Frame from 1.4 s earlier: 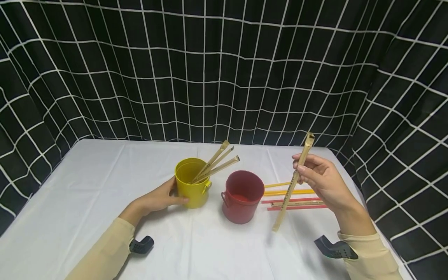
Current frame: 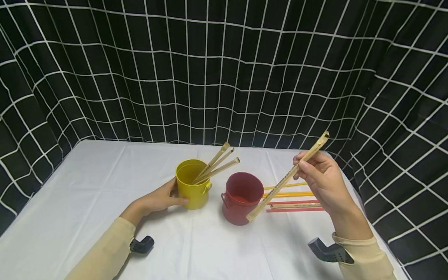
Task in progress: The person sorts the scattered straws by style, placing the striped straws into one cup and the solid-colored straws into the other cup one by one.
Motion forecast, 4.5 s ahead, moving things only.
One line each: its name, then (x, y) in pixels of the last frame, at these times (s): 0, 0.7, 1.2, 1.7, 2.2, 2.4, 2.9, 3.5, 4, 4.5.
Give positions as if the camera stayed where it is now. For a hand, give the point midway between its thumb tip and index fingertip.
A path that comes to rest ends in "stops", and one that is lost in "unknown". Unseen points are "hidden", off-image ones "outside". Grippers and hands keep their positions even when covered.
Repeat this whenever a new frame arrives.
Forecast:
brown paper-wrapped straw: (288, 177) (265, 155) (251, 156) (238, 164) (230, 167) (229, 168) (222, 170) (216, 170) stops
right hand: (298, 160) (282, 146) (268, 151) (255, 157) (247, 161) (245, 163) (247, 160) (248, 157) (263, 151) (284, 163)

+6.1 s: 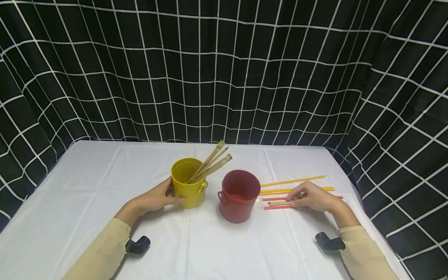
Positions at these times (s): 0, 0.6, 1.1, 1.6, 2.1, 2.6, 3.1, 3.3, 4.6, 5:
brown paper-wrapped straw: (302, 202) (302, 203) (300, 191) (302, 182) (300, 180) (293, 183) (292, 180) (289, 175) (238, 160) (229, 165)
right hand: (292, 197) (292, 199) (293, 187) (295, 168) (302, 163) (299, 166) (299, 165) (298, 159) (254, 153) (244, 157)

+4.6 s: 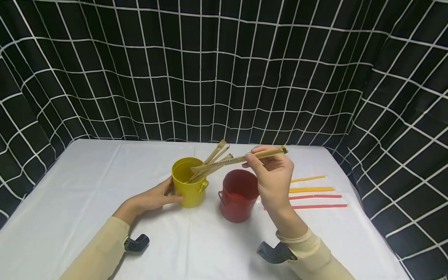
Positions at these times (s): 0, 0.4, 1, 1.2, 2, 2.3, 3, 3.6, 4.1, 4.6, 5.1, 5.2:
brown paper-wrapped straw: (239, 159) (229, 165) (214, 168) stops
right hand: (256, 152) (245, 157) (245, 151) (248, 150) (262, 144) (271, 139) (280, 136) (289, 140) (292, 151) (287, 157) (288, 169) (288, 172)

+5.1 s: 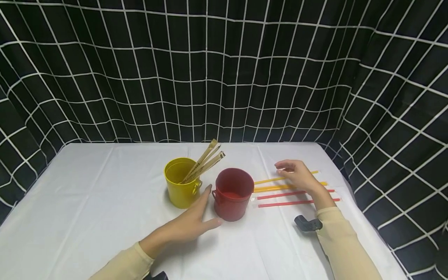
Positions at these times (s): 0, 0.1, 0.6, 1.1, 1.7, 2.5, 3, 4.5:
yellow straw in clear wrapper: (284, 177) (284, 177) (286, 178) (286, 179) (286, 182) (308, 134) (269, 153) (251, 168)
left hand: (227, 195) (229, 191) (233, 186) (236, 192) stops
right hand: (281, 166) (281, 169) (284, 174) (285, 177) (286, 180) (305, 135) (272, 152) (267, 165)

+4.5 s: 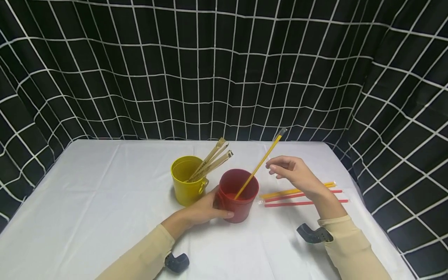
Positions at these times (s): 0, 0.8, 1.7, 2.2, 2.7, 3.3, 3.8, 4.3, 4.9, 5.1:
yellow straw in clear wrapper: (295, 191) (297, 190) (296, 183) (304, 177) (312, 157) (302, 158) (277, 166) (268, 174) stops
right hand: (274, 165) (295, 185) (298, 181) (303, 175) (306, 162) (300, 158) (275, 169) (266, 178) (269, 177) (272, 175)

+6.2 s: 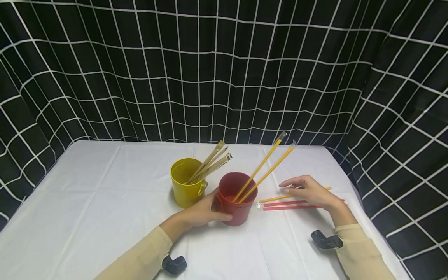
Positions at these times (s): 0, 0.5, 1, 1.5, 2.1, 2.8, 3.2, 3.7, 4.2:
yellow straw in clear wrapper: (290, 195) (295, 195) (298, 196) (295, 192) (295, 182) (301, 162) (310, 160) (288, 167) (267, 177)
right hand: (287, 184) (292, 190) (295, 194) (295, 189) (296, 181) (299, 163) (311, 157) (291, 164) (270, 176)

